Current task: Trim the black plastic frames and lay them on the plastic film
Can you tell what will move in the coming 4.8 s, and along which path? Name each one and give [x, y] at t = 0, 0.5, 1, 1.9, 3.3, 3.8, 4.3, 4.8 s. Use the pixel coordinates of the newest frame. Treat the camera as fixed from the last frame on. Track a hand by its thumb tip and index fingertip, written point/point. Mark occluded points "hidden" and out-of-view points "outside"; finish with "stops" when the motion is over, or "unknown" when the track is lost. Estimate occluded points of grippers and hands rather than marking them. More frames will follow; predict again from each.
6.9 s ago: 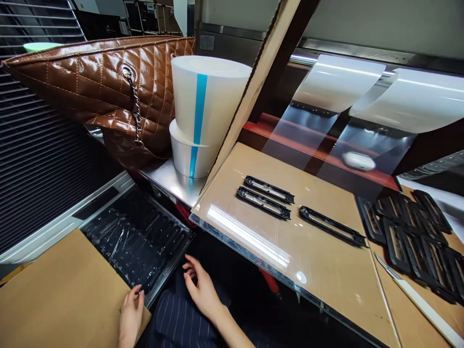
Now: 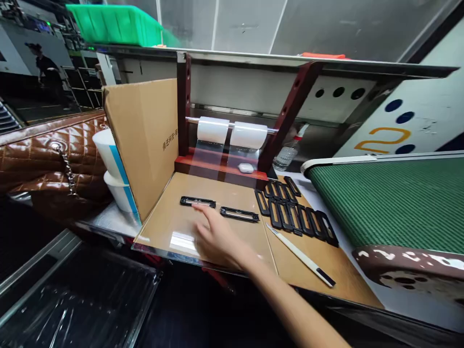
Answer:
black plastic frame: [197, 202] [196, 202] [193, 211] [188, 240] [183, 253] [181, 253] stops
right hand: [197, 227]/[191, 211] [201, 206]/[197, 191] [201, 216]/[194, 203] [201, 248]/[192, 232] [196, 264]/[187, 247] [193, 262]/[185, 247] [193, 263]/[186, 249] [192, 268]/[184, 250]

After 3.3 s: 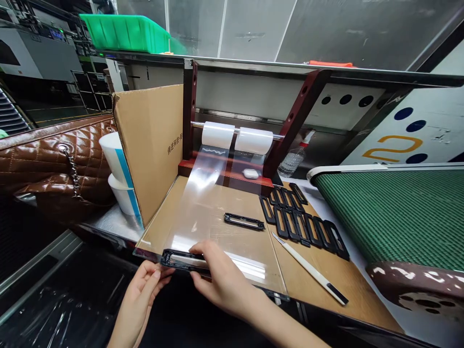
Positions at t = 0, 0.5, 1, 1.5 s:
left hand: [161, 265]/[160, 274] [162, 265]/[160, 275] [164, 272]/[167, 261] [187, 282]/[175, 260]

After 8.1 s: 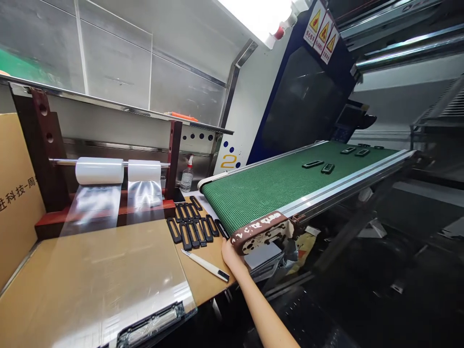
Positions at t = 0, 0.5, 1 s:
black plastic frame: hidden [232, 246] [215, 260]

